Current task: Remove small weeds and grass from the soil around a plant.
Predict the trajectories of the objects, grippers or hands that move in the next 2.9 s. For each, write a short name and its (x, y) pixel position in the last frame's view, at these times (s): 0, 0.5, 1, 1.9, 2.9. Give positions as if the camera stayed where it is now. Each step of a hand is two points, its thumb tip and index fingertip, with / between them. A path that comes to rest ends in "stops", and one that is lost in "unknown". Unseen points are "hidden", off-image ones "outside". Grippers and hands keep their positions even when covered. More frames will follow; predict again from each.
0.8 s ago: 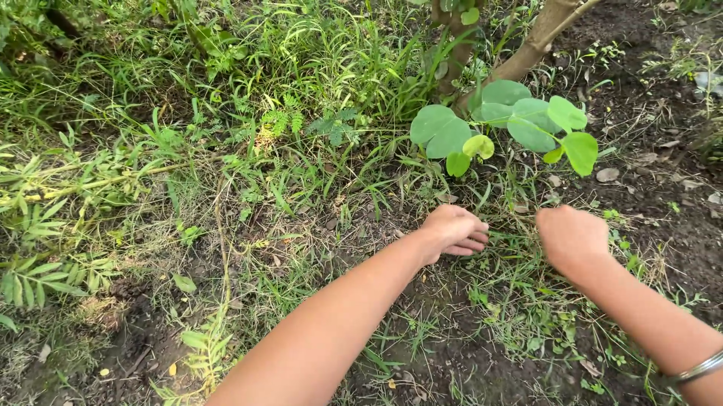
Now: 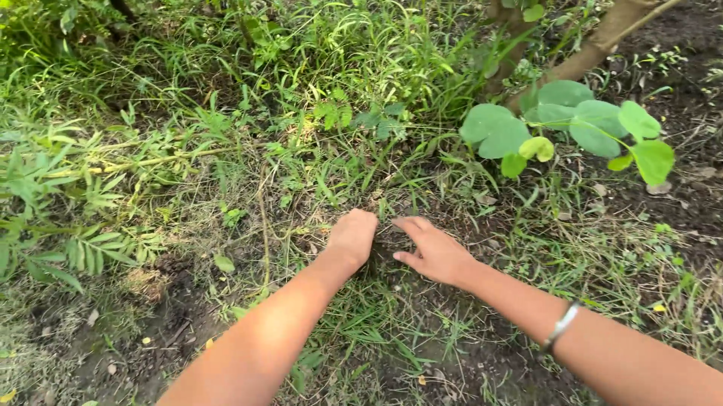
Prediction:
small tuft of grass and weeds: (381, 229) (383, 228) (405, 227) (394, 217) (407, 209)
left hand: (363, 231)/(368, 229) (380, 238)/(382, 232) (400, 248)/(399, 229) (393, 237)/(393, 219) (406, 240)/(404, 201)
right hand: (396, 257)/(395, 222) (392, 236)/(389, 231) (414, 232)/(413, 209) (411, 227)/(410, 222) (429, 238)/(432, 199)

